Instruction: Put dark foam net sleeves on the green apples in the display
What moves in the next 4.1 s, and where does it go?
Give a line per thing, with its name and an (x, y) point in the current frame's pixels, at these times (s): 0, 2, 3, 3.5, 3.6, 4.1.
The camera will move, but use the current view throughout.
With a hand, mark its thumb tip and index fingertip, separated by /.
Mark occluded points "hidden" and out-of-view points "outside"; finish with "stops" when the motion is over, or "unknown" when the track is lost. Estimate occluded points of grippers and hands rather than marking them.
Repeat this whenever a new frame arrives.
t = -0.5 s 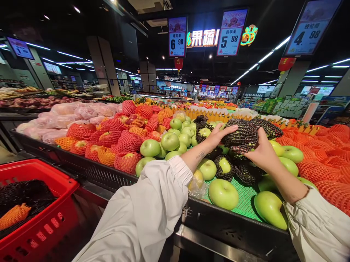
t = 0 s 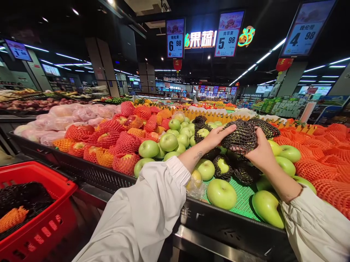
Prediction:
dark foam net sleeve: (240, 138) (239, 138) (245, 136) (263, 129) stops
green apple: (236, 149) (243, 142) (248, 137) (264, 131) stops
right hand: (232, 149)/(243, 130) (234, 150)/(242, 129) (232, 147)/(249, 123) (247, 134)/(273, 121) stops

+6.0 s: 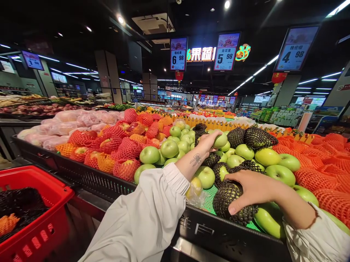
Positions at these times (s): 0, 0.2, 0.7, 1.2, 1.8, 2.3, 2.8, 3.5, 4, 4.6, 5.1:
green apple: (220, 140) (220, 140) (219, 142) (229, 148) (231, 154) (238, 152) (231, 158) (230, 159) (231, 157) (230, 158) (225, 152)
dark foam net sleeve: (200, 129) (200, 129) (200, 129) (200, 129) (200, 129) (200, 129) (200, 129) (206, 126) (208, 127) (216, 150) (221, 128)
left hand: (222, 132)/(217, 136) (223, 133)/(217, 136) (227, 138)/(215, 135) (238, 148)/(226, 140) (239, 159)/(232, 150) (200, 127)/(201, 128) (210, 138)/(205, 135) (203, 122)/(203, 126) (208, 121)/(206, 125) (215, 147)/(222, 146) (220, 133)/(215, 137)
right hand: (228, 214)/(223, 180) (229, 207)/(225, 180) (225, 178)/(231, 177) (226, 158)/(233, 140) (225, 165)/(232, 147) (230, 152)/(243, 141) (226, 167)/(230, 149) (226, 168)/(229, 154) (228, 168)/(228, 146) (229, 169)/(227, 151) (222, 159)/(224, 146)

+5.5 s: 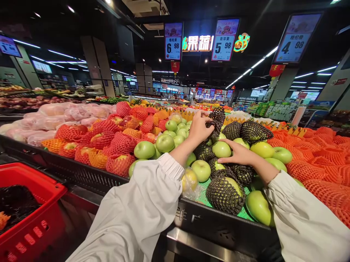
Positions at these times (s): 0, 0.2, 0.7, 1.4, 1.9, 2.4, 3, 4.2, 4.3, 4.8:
dark foam net sleeve: (217, 121) (217, 123) (215, 135) (222, 133) (223, 136) (227, 135) (225, 143) (222, 146) stops
left hand: (211, 125)/(213, 124) (213, 122)/(212, 124) (214, 132)/(214, 132) (217, 128)/(218, 126) (218, 134)/(220, 128) unknown
right hand: (218, 160)/(217, 140) (217, 153)/(219, 140) (217, 156)/(217, 140) (219, 145)/(220, 135) (253, 123)/(229, 128) (233, 135)/(234, 132) (231, 131)/(231, 148) (224, 139)/(231, 149) (222, 140)/(230, 148) (216, 144)/(226, 137)

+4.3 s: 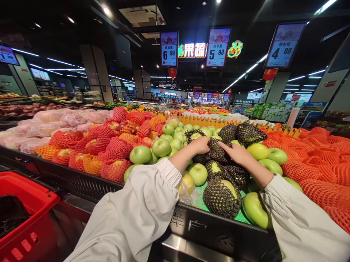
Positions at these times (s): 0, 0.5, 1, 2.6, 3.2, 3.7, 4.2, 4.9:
green apple: (219, 151) (220, 151) (220, 149) (226, 157) stops
dark foam net sleeve: (218, 148) (219, 148) (219, 147) (230, 135) (227, 134) (228, 134) (228, 134) (191, 116)
left hand: (207, 150)/(208, 149) (209, 152)/(209, 151) (209, 151)/(210, 150) (225, 137)/(218, 138) (217, 132)/(210, 126) (221, 136)/(220, 129) (218, 139)/(220, 135) (195, 125)/(185, 108)
right hand: (218, 142)/(227, 150) (213, 147)/(222, 140) (213, 157)/(222, 142) (227, 133)/(229, 129) (222, 136)/(231, 129) (227, 138)/(230, 131) (220, 142)/(235, 128) (216, 144)/(227, 125)

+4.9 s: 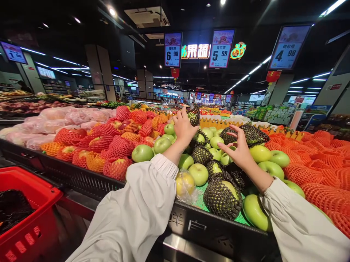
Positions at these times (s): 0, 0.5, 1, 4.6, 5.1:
dark foam net sleeve: (193, 116) (181, 122) (189, 129) hidden hidden
left hand: (197, 126)/(187, 109) (176, 124)/(176, 115) (188, 137)/(184, 121) outside outside

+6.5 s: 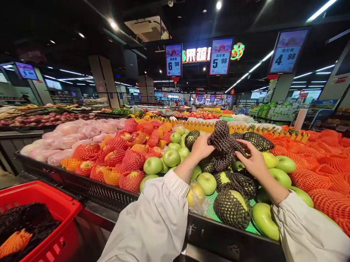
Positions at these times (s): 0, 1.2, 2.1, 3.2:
bunch of dark foam net sleeves: (221, 140) (188, 135) (185, 139) (185, 139)
dark foam net sleeve: (232, 151) (229, 151) (233, 147) (239, 147)
left hand: (214, 144)/(214, 141) (190, 133)/(180, 121) (223, 159)/(221, 151) (227, 161)/(218, 159)
right hand: (236, 151)/(236, 141) (240, 152)/(237, 147) (243, 147)/(251, 151) (248, 147)/(248, 145)

